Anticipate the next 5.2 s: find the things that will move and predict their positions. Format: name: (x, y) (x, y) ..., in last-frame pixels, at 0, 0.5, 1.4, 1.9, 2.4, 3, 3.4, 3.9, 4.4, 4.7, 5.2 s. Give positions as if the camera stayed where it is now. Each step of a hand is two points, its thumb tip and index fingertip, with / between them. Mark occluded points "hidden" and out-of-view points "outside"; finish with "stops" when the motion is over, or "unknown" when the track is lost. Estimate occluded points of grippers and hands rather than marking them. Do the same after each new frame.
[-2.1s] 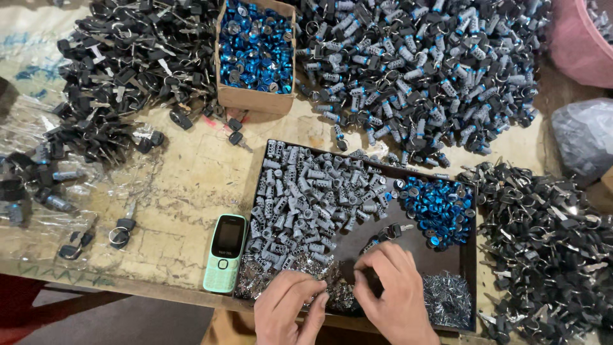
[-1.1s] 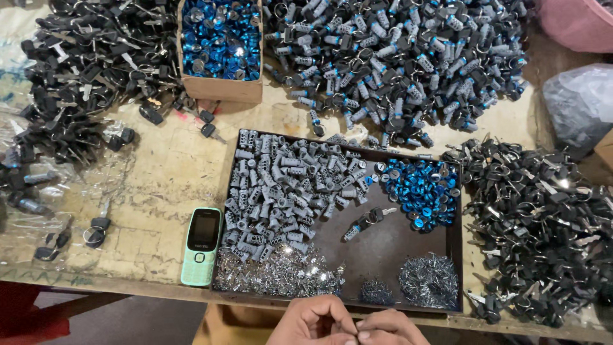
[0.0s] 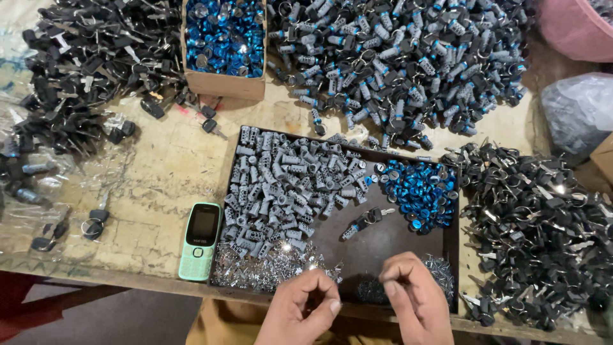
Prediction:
left hand: (335, 305)/(328, 307) (352, 307)/(348, 306) (346, 304)/(342, 306) (346, 310)/(341, 310) (345, 314)/(339, 315) (353, 315)/(346, 316) (348, 302)/(346, 306) (349, 300)/(348, 303) (349, 301)/(343, 301) (351, 307)/(343, 306) (332, 299)/(325, 300)
right hand: (383, 283)/(382, 279) (369, 306)/(365, 305) (434, 289)/(438, 280) (447, 280)/(448, 279) (438, 288)/(440, 279) (410, 305)/(407, 303) (358, 304)/(364, 305) (360, 303)/(367, 304) (356, 303)/(363, 303) (359, 310)/(365, 300) (334, 212)/(336, 203)

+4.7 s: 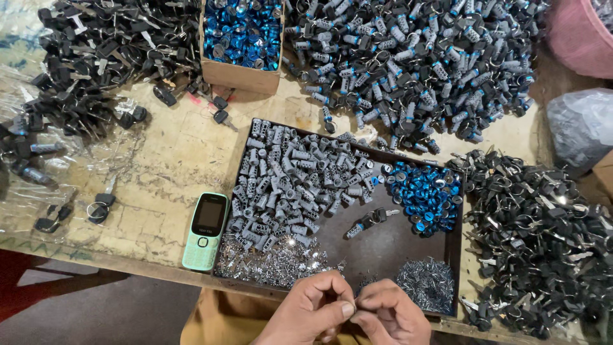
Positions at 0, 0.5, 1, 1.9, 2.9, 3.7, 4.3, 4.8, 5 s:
grey slotted lock cylinder: hidden hidden (349, 288) (339, 309) hidden hidden hidden (333, 289) (339, 282)
left hand: (351, 306)/(343, 305) (333, 297)/(325, 299) (338, 301)/(329, 299) (338, 311)/(323, 307) (328, 296)/(326, 289) (332, 312)/(327, 305) (343, 316)/(329, 306) (331, 304)/(324, 296) (330, 298)/(335, 263)
right hand: (359, 310)/(365, 301) (339, 211)/(341, 203) (352, 302)/(350, 280) (347, 307)/(348, 300) (395, 204)/(394, 191) (361, 297)/(352, 285) (351, 311)/(351, 293) (342, 331)/(339, 297) (340, 323)/(345, 286)

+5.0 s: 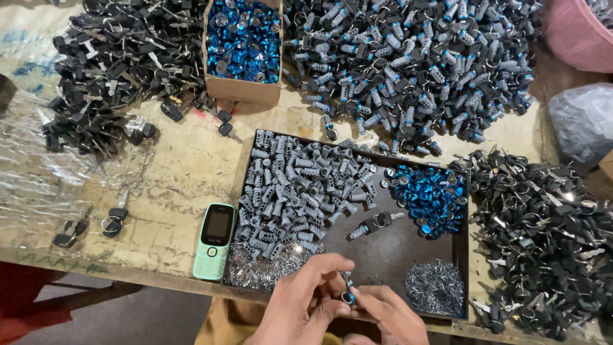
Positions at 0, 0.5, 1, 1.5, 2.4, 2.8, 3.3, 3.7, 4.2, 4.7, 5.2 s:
grey slotted lock cylinder: (347, 287) (344, 284) (352, 306) hidden hidden (349, 314) (348, 313) (346, 322) (345, 320) (349, 333) (345, 320)
shiny blue lock cap: (349, 298) (346, 291) (355, 309) hidden hidden (353, 318) (351, 320) (350, 325) (348, 324) (354, 338) (349, 324)
left hand: (338, 304)/(341, 269) (338, 298)/(348, 266) (355, 313)/(356, 292) (350, 316)/(351, 302) (349, 316)/(353, 298) (352, 328)/(354, 311) (350, 327)/(353, 308) (348, 334)/(354, 316) (342, 329)/(353, 319) (346, 339)/(358, 329) (342, 331)/(355, 319)
right hand: (350, 329)/(353, 292) (336, 329)/(351, 282) (354, 309)/(358, 295) (353, 317)/(358, 300) (349, 314)/(356, 299) (367, 315)/(377, 299) (346, 321)/(344, 308) (350, 322)/(340, 305) (352, 328)/(344, 319) stops

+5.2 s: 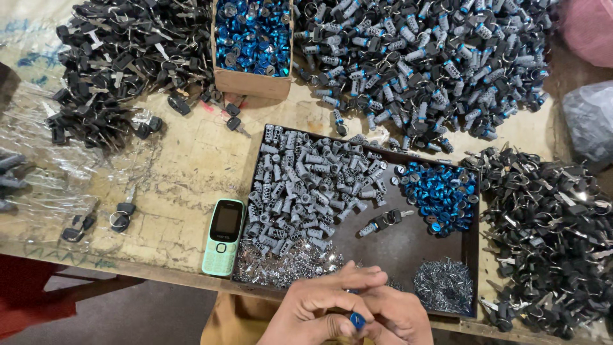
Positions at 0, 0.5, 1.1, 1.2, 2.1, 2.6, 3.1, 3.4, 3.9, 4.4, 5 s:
grey slotted lock cylinder: (353, 317) (352, 312) (354, 320) (355, 324) (357, 315) (358, 314) (357, 307) (352, 303) (347, 301) (335, 295) (322, 289)
shiny blue lock cap: (357, 321) (356, 315) (358, 323) (358, 327) (359, 317) (360, 316) (359, 309) (356, 305) (352, 303) (340, 297) (328, 291)
left hand: (353, 329)/(364, 317) (355, 324)/(363, 310) (355, 332)/(367, 315) (353, 333)/(368, 317) (359, 329)/(363, 305) (361, 326)/(362, 302) (361, 320)/(358, 294) (359, 319)/(352, 296) (351, 314)/(355, 293) (349, 317)/(350, 301) (331, 300)/(329, 283)
right hand: (363, 323)/(355, 315) (360, 322)/(356, 311) (353, 321)/(347, 310) (352, 323)/(345, 316) (362, 313)/(363, 296) (360, 319)/(364, 295) (357, 309)/(361, 291) (360, 315)/(370, 291) (349, 316)/(356, 296) (348, 316)/(351, 296) (395, 226)/(399, 211)

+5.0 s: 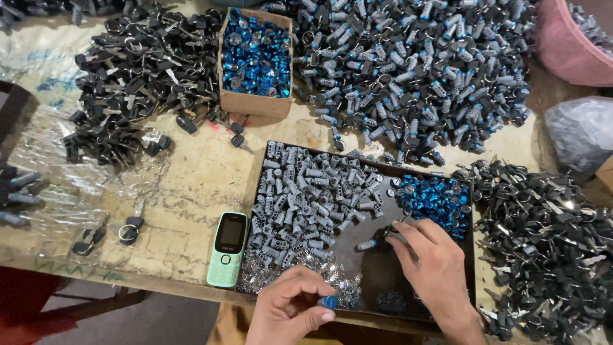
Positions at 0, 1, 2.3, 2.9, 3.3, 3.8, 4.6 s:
black-headed keys with grey lock cylinder: (380, 238) (353, 315) hidden hidden hidden hidden hidden
left hand: (332, 313)/(330, 295) (338, 310)/(335, 290) (303, 284)/(301, 280) (302, 291)/(299, 282) (337, 336)/(332, 335) (340, 338)/(334, 337) (338, 322)/(333, 324)
right hand: (392, 238)/(395, 223) (366, 311)/(362, 301) (365, 276)/(348, 262) (358, 263)/(356, 252) (349, 336)/(350, 337) (365, 335)/(372, 320) (398, 279)/(400, 269)

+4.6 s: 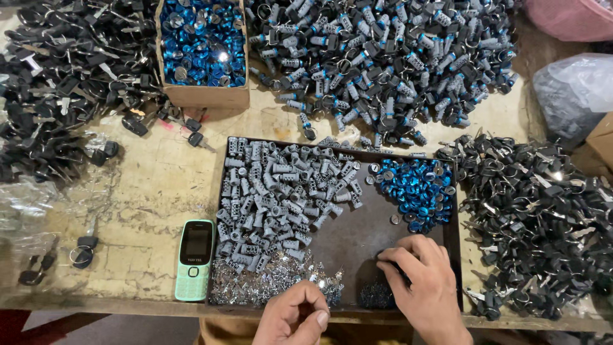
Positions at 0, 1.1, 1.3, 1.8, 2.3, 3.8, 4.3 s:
left hand: (324, 315)/(319, 317) (350, 311)/(345, 311) (353, 311)/(348, 313) (355, 312)/(346, 316) (351, 311)/(346, 313) (347, 308)/(344, 310) (353, 309)/(348, 309)
right hand: (383, 265)/(385, 255) (367, 309)/(364, 305) (371, 310)/(367, 305) (371, 310)/(368, 306) (428, 286)/(429, 264) (354, 308)/(362, 309) (366, 311)/(369, 301)

